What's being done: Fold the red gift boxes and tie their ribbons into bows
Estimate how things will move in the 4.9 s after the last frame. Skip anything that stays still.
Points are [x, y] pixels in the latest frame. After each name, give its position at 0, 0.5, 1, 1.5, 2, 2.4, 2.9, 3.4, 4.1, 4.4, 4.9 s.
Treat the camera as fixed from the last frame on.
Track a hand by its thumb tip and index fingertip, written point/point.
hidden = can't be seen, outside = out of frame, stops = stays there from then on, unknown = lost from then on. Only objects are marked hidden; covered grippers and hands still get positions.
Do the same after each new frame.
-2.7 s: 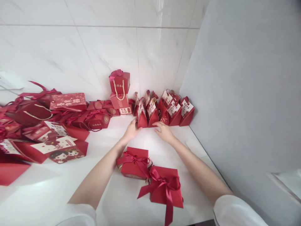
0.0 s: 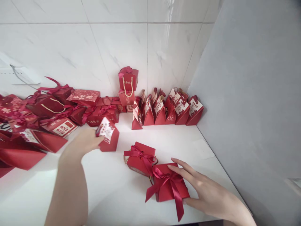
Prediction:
red gift box with ribbon bow and red cord handles: [169, 183] [159, 159] [158, 128] [153, 136] [148, 141] [146, 143] [147, 146] [148, 149] [149, 151] stops
red gift box with ribbon bow and gold cord handles: [141, 158] [132, 148] [134, 139] [127, 130] stops
right hand: [191, 197]/[170, 167] [170, 169]/[162, 147] [166, 133]/[161, 121] [164, 142]/[162, 125] [152, 149]/[153, 142] [148, 154]/[144, 149] [153, 156]/[150, 156] [151, 163]/[147, 160] [152, 150]/[151, 139] [157, 146]/[153, 139] [156, 148]/[154, 139]

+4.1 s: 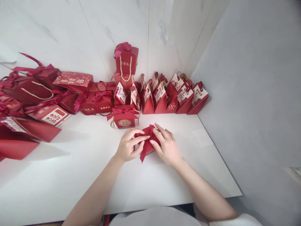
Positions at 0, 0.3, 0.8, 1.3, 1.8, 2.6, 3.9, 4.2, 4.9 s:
red gift box with ribbon bow and red cord handles: [148, 140] [150, 140] [148, 141] [150, 136] [147, 132] [148, 132] [153, 138] [152, 137] [147, 127]
left hand: [142, 142]/[149, 137] [142, 142]/[150, 138] [134, 135]/[136, 129] [144, 139]/[143, 128] [146, 138]/[132, 121] [144, 141]/[127, 123] [149, 153]/[143, 123] [149, 150]/[142, 123] [138, 130]/[138, 122]
right hand: [152, 140]/[151, 128] [157, 136]/[153, 128] [156, 138]/[153, 128] [152, 140]/[156, 124] [149, 144]/[159, 123] [153, 146]/[161, 125] [166, 133]/[160, 123] [168, 132]/[159, 122] unknown

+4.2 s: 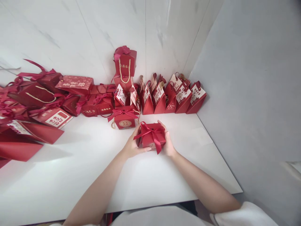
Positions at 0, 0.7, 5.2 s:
red gift box with ribbon bow and red cord handles: [152, 136] [147, 127] [152, 134]
left hand: [149, 149]/[141, 124] [138, 130]/[138, 122] outside

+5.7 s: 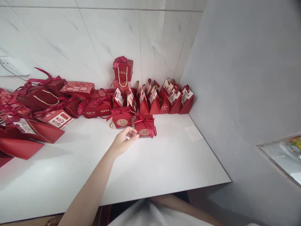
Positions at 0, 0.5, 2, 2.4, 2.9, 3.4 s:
red gift box with ribbon bow and red cord handles: [145, 127] [144, 125] [151, 115] [139, 121] [143, 122] [139, 121]
left hand: [139, 135]/[136, 134] [141, 137]/[134, 121] [137, 132]/[135, 123] [132, 128]/[138, 122] [129, 125]/[142, 125] [132, 128]/[131, 121]
right hand: [142, 187]/[139, 182] [176, 200]/[172, 207] [152, 128]/[165, 114] [147, 136]/[152, 119] [144, 137]/[157, 117] [148, 132]/[147, 119]

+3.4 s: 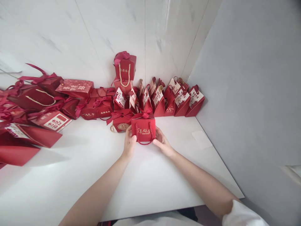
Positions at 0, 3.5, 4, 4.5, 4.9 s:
red gift box with ribbon bow and red cord handles: [143, 128] [144, 130] [144, 127] [148, 133] [154, 132]
left hand: [135, 135]/[134, 125] [134, 129]/[141, 126] [136, 130]/[140, 127] [136, 130]/[146, 132] [138, 134]/[154, 137]

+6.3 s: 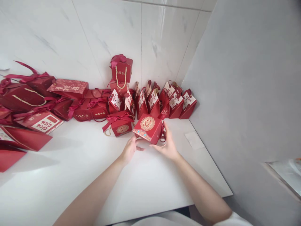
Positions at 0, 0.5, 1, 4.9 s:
red gift box with ribbon bow and red cord handles: [149, 128] [143, 136] [145, 140] hidden
left hand: [136, 138]/[142, 133] [132, 134]/[133, 125] [133, 139]/[134, 128] unknown
right hand: [152, 144]/[163, 122] [156, 146]/[154, 137] [166, 134]/[160, 127] [155, 144]/[154, 145]

